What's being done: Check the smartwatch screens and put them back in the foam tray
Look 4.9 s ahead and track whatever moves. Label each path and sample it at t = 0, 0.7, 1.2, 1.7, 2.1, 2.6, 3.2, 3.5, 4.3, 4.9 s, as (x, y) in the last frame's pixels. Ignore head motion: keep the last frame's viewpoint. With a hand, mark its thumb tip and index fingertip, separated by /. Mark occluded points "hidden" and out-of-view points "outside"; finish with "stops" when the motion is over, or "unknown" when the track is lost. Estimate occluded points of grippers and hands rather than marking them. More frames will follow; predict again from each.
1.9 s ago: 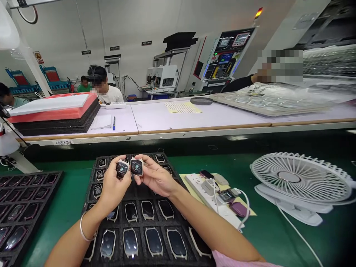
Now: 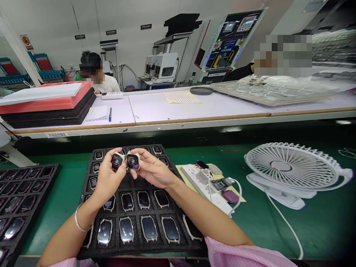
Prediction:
silver square smartwatch: (117, 160) (116, 159) (121, 156) (124, 157) (117, 158) (117, 160) stops
silver square smartwatch: (133, 161) (131, 161) (136, 154) (137, 155) (132, 157) (134, 157) (133, 160) stops
left hand: (126, 162)/(122, 150) (126, 161)/(121, 150) (121, 152)/(119, 144) (124, 158)/(123, 149) (125, 159)/(119, 149) (126, 162)/(121, 150) stops
right hand: (139, 161)/(131, 154) (137, 161)/(129, 154) (138, 152)/(134, 146) (137, 161)/(133, 148) (136, 161)/(130, 149) (136, 163)/(130, 151) (138, 165)/(129, 152) stops

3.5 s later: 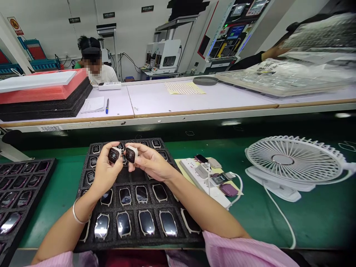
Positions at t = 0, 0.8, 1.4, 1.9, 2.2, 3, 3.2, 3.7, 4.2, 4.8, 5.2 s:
silver square smartwatch: (113, 155) (114, 155) (116, 156) (116, 156) (117, 156) (118, 151) (119, 151) (121, 152) stops
silver square smartwatch: (131, 154) (131, 156) (131, 156) (131, 156) (131, 156) (132, 150) (135, 149) (135, 152) stops
left hand: (123, 157)/(119, 145) (123, 157)/(119, 144) (124, 159)/(121, 147) (124, 159)/(121, 146) (125, 159)/(121, 147) (123, 152)/(116, 139) (117, 148)/(118, 140) (121, 154)/(120, 144) (122, 156)/(121, 146) (125, 155)/(121, 146) (125, 158)/(121, 146)
right hand: (135, 159)/(127, 146) (136, 162)/(126, 148) (136, 162)/(127, 148) (137, 161)/(127, 148) (137, 162)/(127, 148) (135, 149)/(129, 140) (137, 148)/(133, 141) (134, 157)/(131, 144) (134, 155)/(132, 145) (133, 159)/(131, 146) (134, 161)/(132, 145)

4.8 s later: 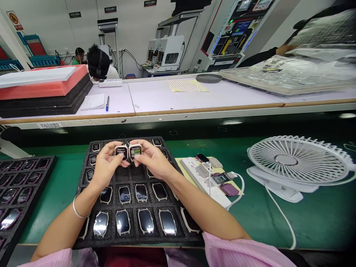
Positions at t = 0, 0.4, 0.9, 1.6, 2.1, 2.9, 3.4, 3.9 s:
silver square smartwatch: (121, 153) (122, 151) (125, 154) (124, 154) (123, 153) (115, 148) (106, 142) (110, 111)
silver square smartwatch: (136, 151) (136, 151) (138, 151) (138, 152) (136, 151) (172, 261) (141, 137) (128, 110)
right hand: (133, 157)/(131, 145) (134, 159)/(132, 143) (136, 150)/(133, 144) (135, 155)/(132, 145) (135, 156)/(132, 144) unknown

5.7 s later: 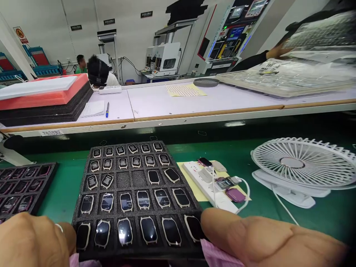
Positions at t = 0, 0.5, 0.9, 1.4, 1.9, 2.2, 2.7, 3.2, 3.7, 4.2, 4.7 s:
silver square smartwatch: hidden (121, 248) hidden (118, 146) (126, 147) (127, 148) (122, 132) (105, 70) (100, 68) (112, 136) (117, 157)
silver square smartwatch: hidden hidden hidden (140, 145) (142, 146) (143, 146) (140, 130) (128, 69) (129, 65) (137, 133) (132, 157)

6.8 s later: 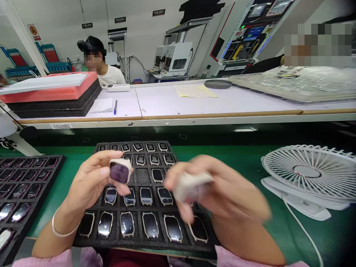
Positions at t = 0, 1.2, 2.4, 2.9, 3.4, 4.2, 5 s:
silver square smartwatch: (120, 171) (130, 174) stops
silver square smartwatch: (194, 186) (144, 176) stops
silver square smartwatch: (157, 175) (157, 175) (119, 153) (122, 161) (122, 163) stops
silver square smartwatch: hidden hidden (134, 154) (135, 162) (136, 162) stops
left hand: (112, 168)/(122, 155) (140, 173)/(140, 165) (128, 156)/(123, 147) (127, 164)/(126, 152) stops
right hand: (206, 179)/(168, 175) (159, 166)/(156, 162) (135, 155)/(131, 149) (139, 164)/(131, 154) (140, 165)/(131, 154) (141, 166)/(133, 155) (142, 166)/(133, 156)

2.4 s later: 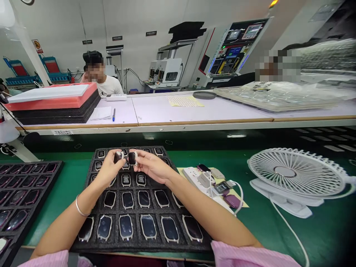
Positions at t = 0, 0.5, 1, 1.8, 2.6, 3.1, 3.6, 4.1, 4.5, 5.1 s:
silver square smartwatch: (118, 157) (121, 164) (121, 166) (121, 167) (122, 167) (122, 167) (122, 167) (121, 165) (125, 164) (128, 165)
silver square smartwatch: (132, 158) (134, 165) (134, 165) (135, 166) (136, 167) (136, 167) (136, 167) (136, 164) (138, 163) (138, 163)
left hand: (127, 160)/(122, 152) (126, 167)/(125, 157) (126, 168)/(124, 157) (126, 169)/(125, 158) (127, 170)/(126, 159) (127, 170)/(126, 159) (128, 169)/(126, 159) (130, 167)/(125, 158) (125, 159)/(125, 156) (129, 167)/(128, 158)
right hand: (133, 158)/(129, 153) (137, 167)/(130, 158) (138, 167)/(130, 158) (139, 168)/(131, 159) (140, 169)/(132, 159) (140, 169)/(132, 159) (140, 169)/(132, 160) (139, 165)/(131, 157) (139, 158)/(135, 155) (138, 168)/(136, 156)

